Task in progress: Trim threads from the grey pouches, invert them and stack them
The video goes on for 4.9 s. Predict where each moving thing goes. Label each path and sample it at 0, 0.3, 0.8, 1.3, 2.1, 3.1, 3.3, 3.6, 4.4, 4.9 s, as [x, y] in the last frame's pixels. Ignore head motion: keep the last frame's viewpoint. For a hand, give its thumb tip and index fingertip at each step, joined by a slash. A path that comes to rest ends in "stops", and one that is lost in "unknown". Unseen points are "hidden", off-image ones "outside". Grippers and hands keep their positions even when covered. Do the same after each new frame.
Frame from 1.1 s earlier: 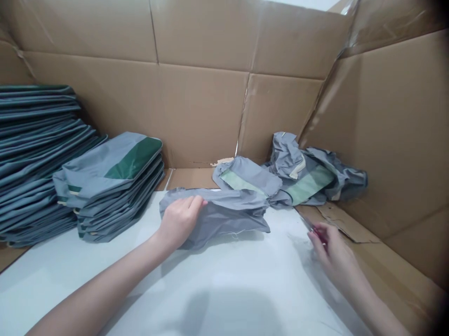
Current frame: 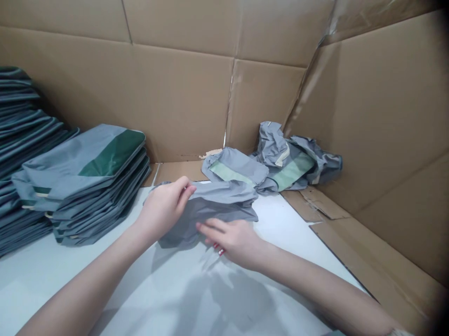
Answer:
grey zippered pouch: [205, 211] [206, 209] [203, 206] [202, 206] [199, 203] [182, 198] [186, 196] [185, 195] [183, 198] [178, 215]
red thread snips: [218, 248] [245, 259] [228, 256] [278, 252] [282, 232] [228, 213] [227, 194] [222, 183] [198, 210] [220, 212]
clump of thread scraps: [210, 259] [246, 245] [288, 230] [301, 225] hidden [296, 225] stops
left hand: [192, 188]/[188, 196] [189, 183]/[185, 190] [188, 181]/[184, 187] [180, 177]/[177, 182] [177, 176]/[173, 182] [210, 225]/[205, 200] [208, 211]/[207, 196] [203, 200]/[200, 210] [189, 187]/[192, 188] [184, 199]/[193, 199]
right hand: [213, 240]/[203, 229] [239, 248]/[226, 239] [223, 243]/[221, 233] [272, 245]/[265, 248] [272, 229]/[266, 233] [219, 204]/[216, 207] [211, 196]/[213, 201] [208, 186]/[211, 191] [192, 211]/[210, 221] [212, 211]/[230, 223]

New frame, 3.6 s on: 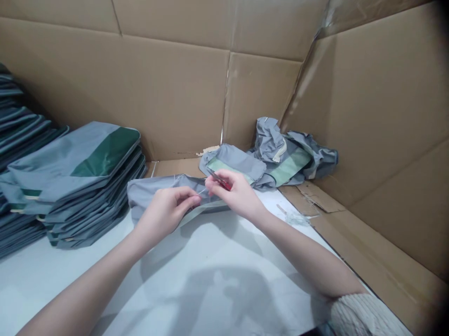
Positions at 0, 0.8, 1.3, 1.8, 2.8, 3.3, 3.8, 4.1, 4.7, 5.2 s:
grey zippered pouch: [184, 194] [181, 197] [177, 214] [183, 203] [190, 200] [184, 196] [187, 202] [186, 203] [190, 212] [190, 225]
red thread snips: [222, 181] [202, 207] [224, 209] [235, 201] [225, 194] [225, 193] [228, 213] [224, 210] [233, 214] [211, 219]
left hand: [202, 198]/[200, 208] [187, 186]/[190, 187] [183, 198]/[192, 198] [202, 225]/[198, 218] [174, 191]/[168, 206] [204, 202]/[200, 202] [205, 197]/[200, 205] [203, 198]/[200, 202] [177, 199]/[169, 193] [182, 199]/[174, 210]
right hand: [207, 184]/[210, 189] [192, 210]/[210, 219] [212, 209]/[230, 221] [235, 206]/[242, 219] [227, 187]/[218, 197] [224, 195]/[218, 204] [220, 215]/[236, 224] [216, 212]/[233, 222] [223, 215]/[243, 224] [201, 224]/[219, 231]

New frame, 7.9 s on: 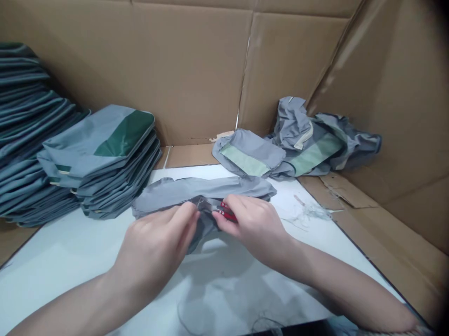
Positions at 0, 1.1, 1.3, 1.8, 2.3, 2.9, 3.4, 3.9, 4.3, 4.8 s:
grey zippered pouch: [202, 201] [199, 207] [197, 209] [207, 213] [206, 213] [201, 206] [202, 207] [185, 231] [190, 236] [192, 238]
red thread snips: [224, 211] [214, 201] [209, 203] [249, 212] [295, 207] [276, 197] [270, 194] [268, 195] [256, 199] [255, 199]
left hand: [193, 220]/[189, 224] [182, 194]/[180, 206] [182, 194]/[180, 209] [191, 211]/[180, 213] [210, 287]/[223, 276] [294, 301]/[300, 262] [285, 312]/[283, 310] [232, 189]/[243, 172] [241, 193]/[237, 196] [241, 192]/[235, 196]
right hand: [217, 212]/[230, 217] [205, 206]/[219, 205] [200, 207]/[214, 208] [240, 214]/[241, 208] [283, 208]/[283, 207] [262, 195]/[263, 196] [259, 194]/[259, 193] [255, 196]/[249, 193] [257, 195]/[262, 210] [250, 195]/[259, 211]

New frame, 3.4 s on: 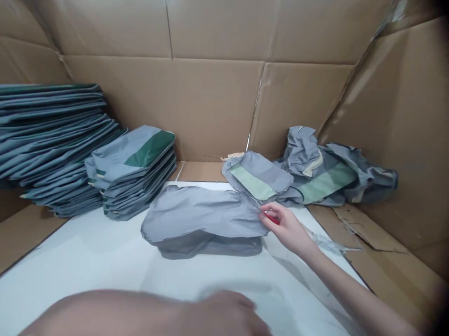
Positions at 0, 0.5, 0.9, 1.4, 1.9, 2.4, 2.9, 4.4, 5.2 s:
grey zippered pouch: [205, 220] [186, 238] [190, 246] [191, 248] [190, 250] [181, 251] [182, 253] [185, 245] [205, 215]
red thread snips: [271, 217] [267, 217] [256, 220] [255, 220] [259, 225] [270, 222] [255, 219] [261, 208] [285, 231]
left hand: outside [232, 207]/[245, 192] [241, 212]/[239, 214] [242, 211]/[237, 214] [244, 211]/[238, 216] [210, 215]/[204, 210] [203, 216]/[196, 214] [210, 201]/[201, 204] [223, 223]/[225, 222]
right hand: [260, 215]/[261, 214] [254, 216]/[249, 213] [257, 216]/[262, 232] [250, 215]/[259, 232] [252, 225]/[259, 230] [260, 220]/[267, 229] [248, 217]/[257, 223] [257, 207]/[264, 216] [280, 227]/[271, 219]

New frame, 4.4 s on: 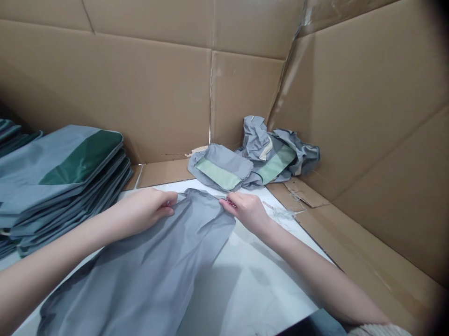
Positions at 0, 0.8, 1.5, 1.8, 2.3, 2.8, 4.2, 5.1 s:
grey zippered pouch: [151, 266] [168, 225] [186, 215] [207, 236] [200, 236] [185, 222] [181, 207] [176, 208]
red thread snips: [227, 200] [250, 219] [264, 202] [246, 237] [232, 276] [238, 249] [215, 229] [211, 243]
left hand: [174, 207]/[163, 212] [190, 228]/[192, 226] [143, 245]/[145, 218] [161, 256]/[165, 225] [165, 237]/[168, 240] [154, 214]/[158, 212] [145, 188]/[143, 194] [136, 187]/[134, 193]
right hand: [224, 200]/[232, 207] [245, 215]/[237, 210] [259, 196]/[257, 194] [233, 232]/[232, 233] [216, 263]/[222, 266] [228, 238]/[233, 229] [209, 231]/[222, 230] [207, 250]/[223, 247]

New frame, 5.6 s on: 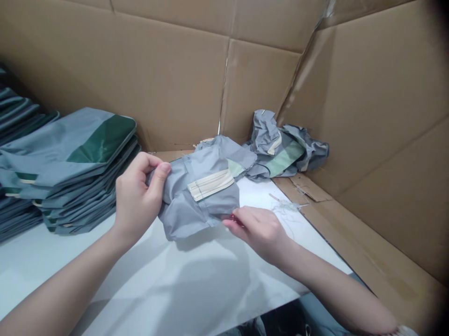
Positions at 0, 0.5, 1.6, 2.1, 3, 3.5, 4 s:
grey zippered pouch: [202, 189] [201, 189] [204, 189] [170, 167] [186, 174] [184, 186] [182, 192]
red thread snips: [234, 219] [239, 227] [254, 230] [300, 208] [300, 214] stops
left hand: [167, 167]/[165, 174] [162, 166]/[161, 172] [162, 166]/[161, 173] [127, 156]/[128, 163] unknown
right hand: [228, 224]/[238, 228] [229, 238]/[235, 233] [234, 239]/[238, 233] [287, 211]/[287, 210] [235, 158]/[237, 157] [247, 202]/[238, 201] [230, 222]/[216, 211]

